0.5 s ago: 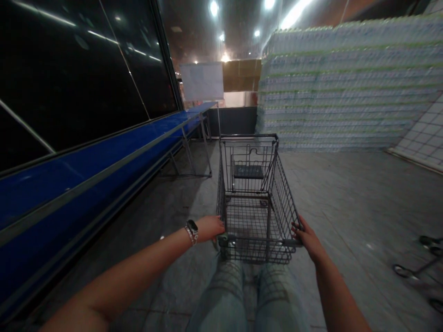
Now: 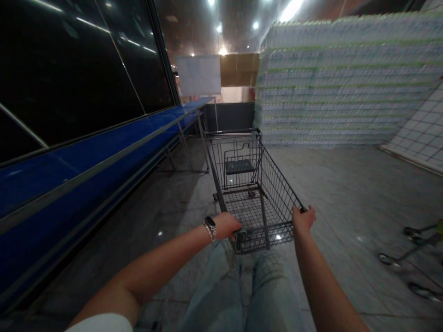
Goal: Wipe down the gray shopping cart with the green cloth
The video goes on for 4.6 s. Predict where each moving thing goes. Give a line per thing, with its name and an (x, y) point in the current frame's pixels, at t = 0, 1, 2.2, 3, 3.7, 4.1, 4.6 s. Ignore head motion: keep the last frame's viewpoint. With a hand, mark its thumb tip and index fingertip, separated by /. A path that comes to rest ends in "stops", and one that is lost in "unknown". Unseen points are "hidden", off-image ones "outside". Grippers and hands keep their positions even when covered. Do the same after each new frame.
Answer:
gray wire shopping cart: (248, 189) (239, 191) (229, 197) (228, 200) (227, 197) (223, 195) (223, 194)
green cloth: (237, 235) (232, 209) (226, 214) (191, 205) (299, 240) (287, 242) (287, 245)
left hand: (236, 239)/(234, 232) (231, 209)/(232, 207) (221, 208)/(224, 208) (194, 204)/(192, 197) (297, 252)/(295, 233) (293, 244)/(286, 230) (292, 253)/(290, 236)
right hand: (293, 206)/(309, 206) (282, 227)/(281, 210) (289, 220)/(284, 211) (301, 218)/(296, 209) stops

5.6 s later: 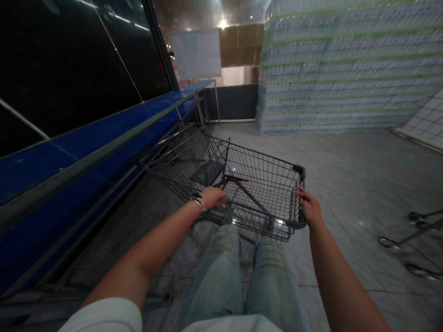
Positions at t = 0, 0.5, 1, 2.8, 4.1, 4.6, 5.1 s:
gray wire shopping cart: (225, 184) (227, 185) (231, 185) (231, 183) hidden (241, 182) (241, 182)
green cloth: (223, 207) (176, 190) (183, 196) (312, 223) (219, 206) (233, 206) (241, 206)
left hand: (225, 207)/(222, 200) (173, 187)/(177, 183) (177, 193)/(180, 190) (310, 213)/(307, 214) (221, 206)/(216, 198) (236, 206)/(231, 198) (243, 205)/(239, 199)
right hand: (300, 203)/(296, 197) (301, 202)/(297, 197) (306, 197)/(301, 193) (313, 192)/(308, 186) unknown

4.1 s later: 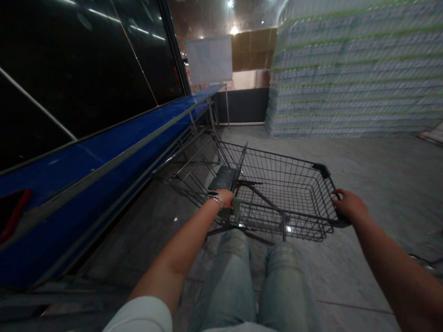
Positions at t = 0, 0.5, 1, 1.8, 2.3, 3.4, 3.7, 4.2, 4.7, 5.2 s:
green cloth: (232, 210) (247, 211) (255, 212) (294, 212) (235, 207) (292, 216) (291, 215) (273, 211) stops
left hand: (234, 210)/(229, 201) (250, 211)/(244, 203) (257, 211)/(253, 204) (292, 214)/(288, 208) (228, 203)/(227, 202) (287, 214)/(284, 206) (287, 213)/(284, 206) (270, 208)/(267, 206) (267, 212)/(264, 207) (267, 213)/(263, 207)

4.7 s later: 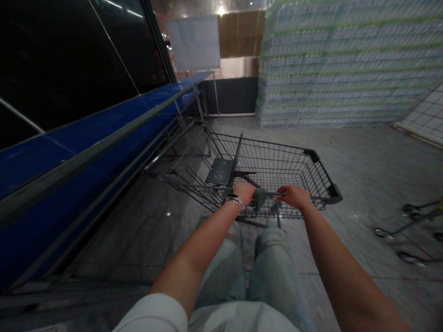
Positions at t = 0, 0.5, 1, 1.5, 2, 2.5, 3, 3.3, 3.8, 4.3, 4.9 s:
gray wire shopping cart: (241, 177) (241, 179) (246, 178) (246, 178) (247, 178) (251, 177) (250, 177) (248, 175) (248, 176) (246, 177) (243, 176)
green cloth: (258, 198) (258, 200) (245, 198) (221, 194) (237, 185) (220, 214) (281, 219) (322, 223) (228, 208) (250, 218) (333, 220)
left hand: (254, 198)/(252, 195) (254, 200)/(251, 194) (243, 197)/(246, 188) (215, 197)/(213, 184) (218, 199)/(217, 183) (222, 198)/(223, 186) (223, 197)/(225, 183) (224, 197)/(226, 182) (222, 195)/(224, 181) stops
right hand: (275, 198)/(279, 194) (276, 198)/(279, 194) (246, 201)/(244, 188) (226, 191)/(228, 189) (258, 168)/(250, 170) (222, 186)/(220, 183) (286, 195)/(287, 192) (329, 199)/(331, 197) (234, 195)/(232, 186) (258, 204)/(255, 190) (345, 210)/(344, 198)

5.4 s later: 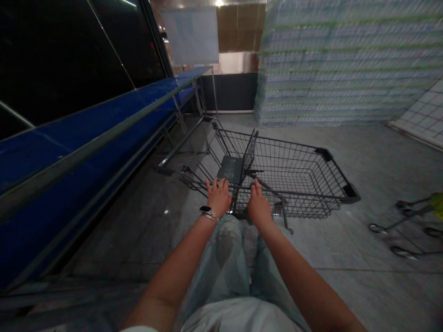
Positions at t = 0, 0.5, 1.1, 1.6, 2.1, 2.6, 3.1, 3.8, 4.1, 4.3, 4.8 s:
gray wire shopping cart: (253, 175) (255, 177) (250, 175) (249, 174) (244, 172) (246, 172) (252, 172) (254, 173) (257, 175) stops
green cloth: (248, 214) (242, 216) (330, 221) (233, 209) (225, 208) (215, 203) (298, 219) (290, 212) (243, 204) (240, 219) (253, 207)
left hand: (231, 195)/(229, 182) (224, 203)/(226, 184) (228, 206)/(226, 186) (228, 205)/(227, 187) (201, 194)/(204, 181) (200, 194)/(203, 180) (202, 195)/(205, 180) (213, 194)/(208, 179) (241, 206)/(235, 189) (243, 212)/(243, 206) (234, 206)/(238, 203)
right hand: (255, 199)/(252, 185) (243, 201)/(239, 187) (338, 207)/(341, 196) (240, 197)/(237, 184) (230, 198)/(227, 184) (219, 200)/(214, 187) (307, 207)/(311, 192) (299, 198)/(300, 187) (250, 197)/(246, 184) (250, 198)/(246, 191) (271, 195)/(267, 195)

